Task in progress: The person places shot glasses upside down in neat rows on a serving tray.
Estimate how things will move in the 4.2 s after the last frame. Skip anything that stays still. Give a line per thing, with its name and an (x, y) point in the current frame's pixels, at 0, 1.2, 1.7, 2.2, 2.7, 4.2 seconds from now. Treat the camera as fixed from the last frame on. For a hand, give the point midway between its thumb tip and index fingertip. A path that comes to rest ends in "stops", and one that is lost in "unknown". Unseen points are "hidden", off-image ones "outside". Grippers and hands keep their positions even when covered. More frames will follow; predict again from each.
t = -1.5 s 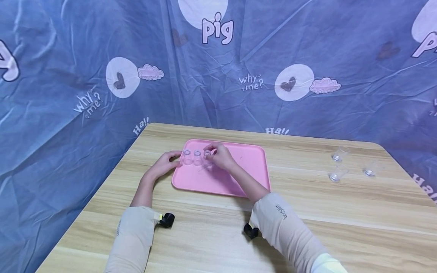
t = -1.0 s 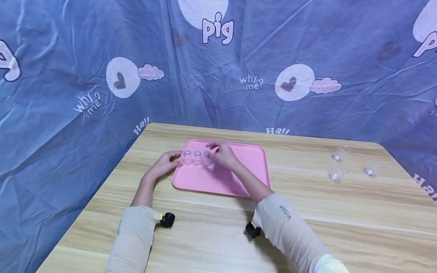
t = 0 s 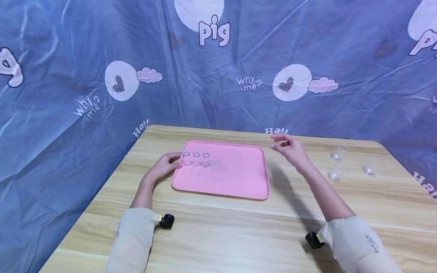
clear shot glass: (337, 172) (337, 172) (337, 172) (337, 172) (337, 172) (323, 162)
right hand: (276, 141) (353, 169) (345, 174) (343, 178) (344, 179) (327, 166)

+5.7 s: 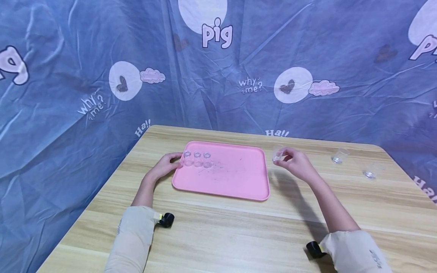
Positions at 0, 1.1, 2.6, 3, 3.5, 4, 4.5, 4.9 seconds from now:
clear shot glass: (279, 155) (240, 153) (228, 155) (227, 160) (221, 160) (218, 160) stops
right hand: (282, 160) (244, 158) (234, 155) (231, 153) (223, 154) (218, 156) stops

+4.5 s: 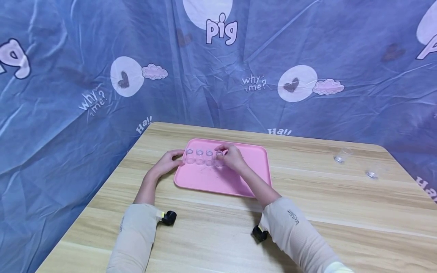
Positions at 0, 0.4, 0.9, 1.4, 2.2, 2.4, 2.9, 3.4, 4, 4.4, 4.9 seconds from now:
right hand: (220, 155) (220, 153) (239, 143) (283, 140) (341, 153) (346, 157) (348, 160) (350, 159) (346, 160) stops

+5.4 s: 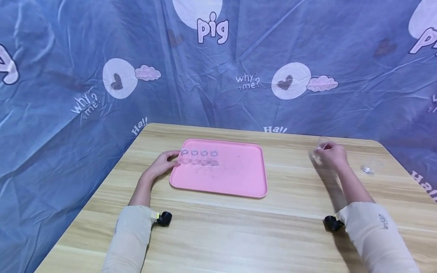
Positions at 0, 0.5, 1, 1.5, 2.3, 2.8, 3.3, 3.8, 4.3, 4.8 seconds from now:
clear shot glass: (321, 145) (307, 141) (291, 140) (275, 140) (253, 144) (241, 149) (234, 150) (233, 152) (233, 159) (228, 159)
right hand: (325, 150) (311, 148) (294, 146) (278, 144) (256, 148) (242, 151) (238, 156) (240, 157) (240, 153) (231, 153)

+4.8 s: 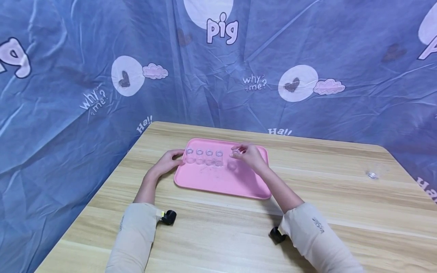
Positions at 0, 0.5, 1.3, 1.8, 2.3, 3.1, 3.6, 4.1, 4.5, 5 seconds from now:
right hand: (237, 153) (233, 155) (231, 156) (230, 154) (249, 146) (316, 137) (346, 137) (392, 150) (397, 163) (388, 171)

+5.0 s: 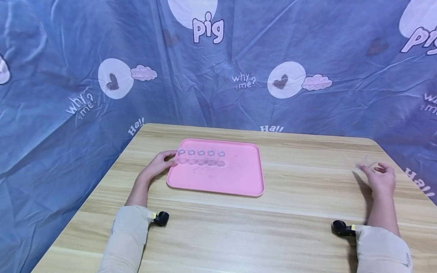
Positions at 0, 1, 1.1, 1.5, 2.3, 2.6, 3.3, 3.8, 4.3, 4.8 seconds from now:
clear shot glass: (365, 163) (365, 162) (365, 162) (366, 162) (360, 159) (356, 154) (334, 140) (315, 137) (297, 136) (282, 140)
right hand: (377, 164) (369, 170) (369, 170) (369, 169) (365, 163) (360, 159) (340, 146) (320, 143) (301, 143) (288, 145)

